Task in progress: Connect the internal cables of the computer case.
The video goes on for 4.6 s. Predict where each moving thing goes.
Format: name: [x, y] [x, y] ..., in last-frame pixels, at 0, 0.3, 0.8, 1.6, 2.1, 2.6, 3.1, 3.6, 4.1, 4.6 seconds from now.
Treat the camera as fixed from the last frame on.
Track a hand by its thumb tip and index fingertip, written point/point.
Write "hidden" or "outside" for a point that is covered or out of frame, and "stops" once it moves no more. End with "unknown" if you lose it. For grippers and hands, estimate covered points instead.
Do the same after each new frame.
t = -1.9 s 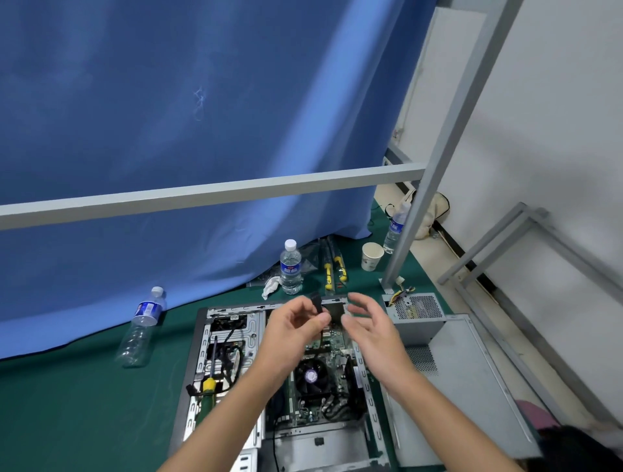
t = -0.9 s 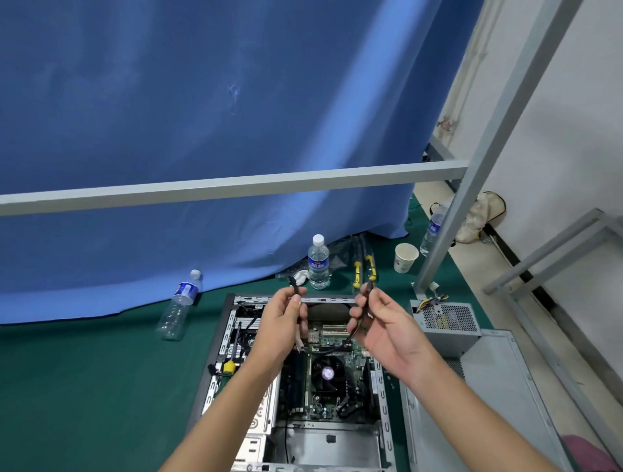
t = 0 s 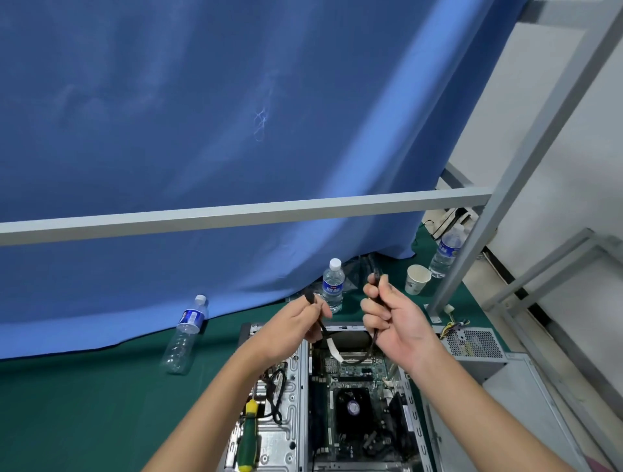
short black SATA cable with white tag: [350, 362] [347, 350] [349, 344] [379, 332] [340, 346] [327, 348] [316, 352] [319, 352] [317, 354] [333, 356]
left hand: [314, 305]/[329, 317] [307, 298]/[326, 293] [311, 291]/[323, 278] [317, 363]/[320, 378] [268, 328]/[256, 316] [272, 319]/[266, 329] [279, 320]/[268, 326] stops
right hand: [380, 276]/[369, 281] [376, 262]/[363, 265] [373, 259]/[362, 259] [374, 346]/[368, 343] [341, 345]/[334, 342] [326, 350]/[323, 348] [315, 349]/[311, 352] [317, 349]/[314, 353] [315, 352]/[314, 355] [322, 365]/[324, 366]

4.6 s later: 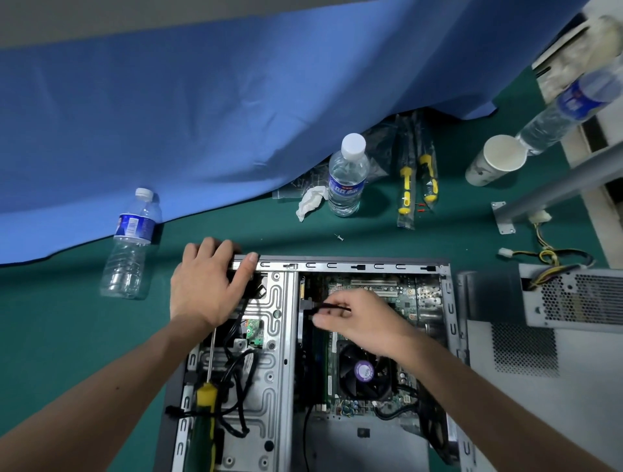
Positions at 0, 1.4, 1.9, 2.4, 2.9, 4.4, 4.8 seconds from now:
short black SATA cable with white tag: [339, 308] [360, 341] [350, 322] stops
right hand: [320, 323]/[324, 322] [365, 310]/[358, 305] [339, 299]/[336, 291] [356, 305]/[324, 292] [350, 298]/[319, 288] [327, 302]/[330, 303] [326, 299]/[332, 305]

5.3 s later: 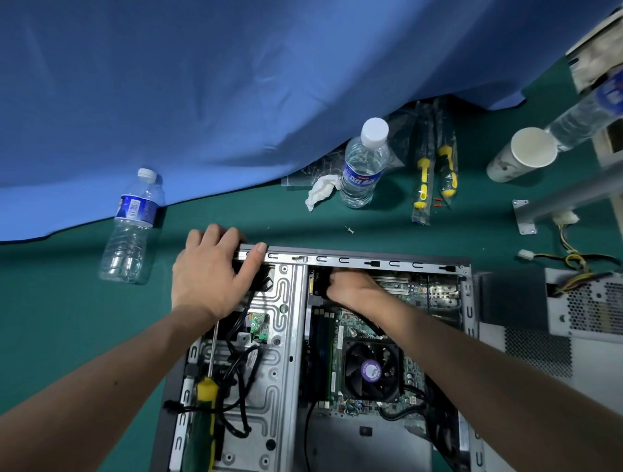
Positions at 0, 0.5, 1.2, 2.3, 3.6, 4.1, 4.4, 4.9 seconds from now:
short black SATA cable with white tag: [361, 318] [365, 319] [325, 308] [360, 314] [373, 313] stops
long black cable with angled connector: [238, 390] [238, 390] [238, 390] [238, 390] [239, 392] outside hidden hidden
left hand: [258, 244]/[239, 248] [258, 244]/[241, 248] [258, 243]/[239, 249] [258, 244]/[237, 247] [228, 340]/[236, 321] [168, 317]/[209, 296] unknown
right hand: [335, 288]/[332, 288] [332, 290]/[337, 297] [321, 297]/[316, 313] [338, 288]/[336, 297] [426, 391]/[410, 387] outside/[347, 458] outside unknown

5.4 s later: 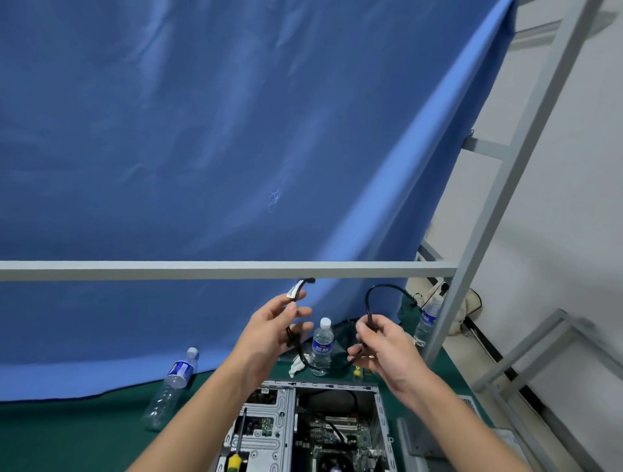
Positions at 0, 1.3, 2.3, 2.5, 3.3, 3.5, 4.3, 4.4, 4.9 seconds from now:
long black cable with angled connector: [329, 370] [348, 394] [339, 372] [352, 434] outside outside outside outside outside
left hand: [294, 305]/[305, 297] [297, 328]/[294, 350] [278, 354]/[287, 356] [289, 387]/[296, 375] [300, 465]/[308, 457] [310, 451]/[308, 454] [315, 452]/[314, 459] [316, 458]/[313, 466] outside/[309, 460]
right hand: [355, 324]/[353, 327] [410, 305]/[410, 330] [400, 341]/[399, 339] [397, 350]/[397, 347] [385, 381]/[395, 378] [378, 380]/[386, 379] [374, 390]/[381, 384] [372, 393]/[373, 383] [366, 383]/[367, 376]

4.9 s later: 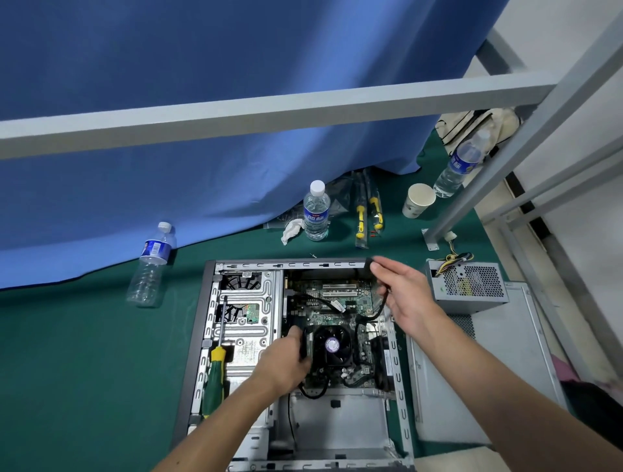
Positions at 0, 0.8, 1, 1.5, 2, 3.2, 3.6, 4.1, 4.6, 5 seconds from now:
long black cable with angled connector: [350, 368] [347, 364] [341, 365] [331, 366] stops
left hand: [307, 357]/[302, 342] [297, 342]/[289, 336] [290, 344]/[284, 333] [287, 344]/[287, 324] [286, 346]/[285, 329] stops
right hand: [370, 270]/[372, 260] [343, 272]/[346, 260] [332, 276]/[333, 265] [314, 283]/[315, 274] [299, 283]/[298, 276] [292, 281]/[289, 275] stops

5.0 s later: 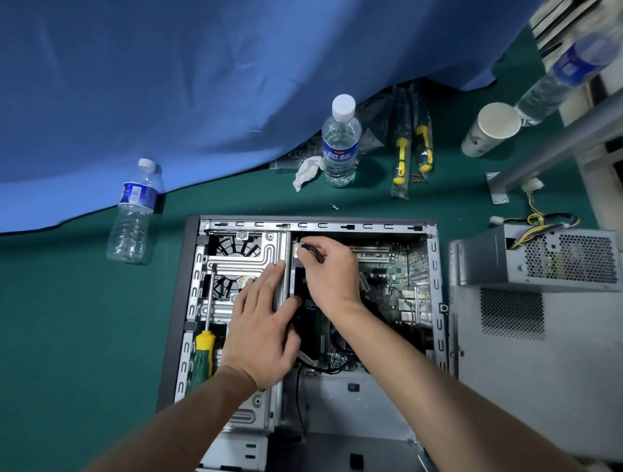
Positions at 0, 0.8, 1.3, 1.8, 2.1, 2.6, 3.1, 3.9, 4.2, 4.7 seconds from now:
long black cable with angled connector: [345, 364] [338, 361] [341, 361] [338, 365] [342, 364] [344, 368] [337, 348] [357, 378] [359, 367] [359, 373]
left hand: [293, 331]/[292, 309] [294, 335]/[294, 311] [294, 336]/[294, 312] [293, 336]/[293, 313] [294, 335]/[293, 312] [293, 332]/[292, 312] [298, 334]/[295, 321] [280, 313]/[281, 280] stops
right hand: [301, 246]/[300, 239] [303, 247]/[303, 250] [302, 251]/[303, 253] [300, 262]/[303, 270] [298, 263]/[302, 269] [332, 274]/[341, 256] [312, 315]/[309, 314] [299, 373]/[297, 376] [311, 356]/[301, 343] [292, 364]/[282, 339]

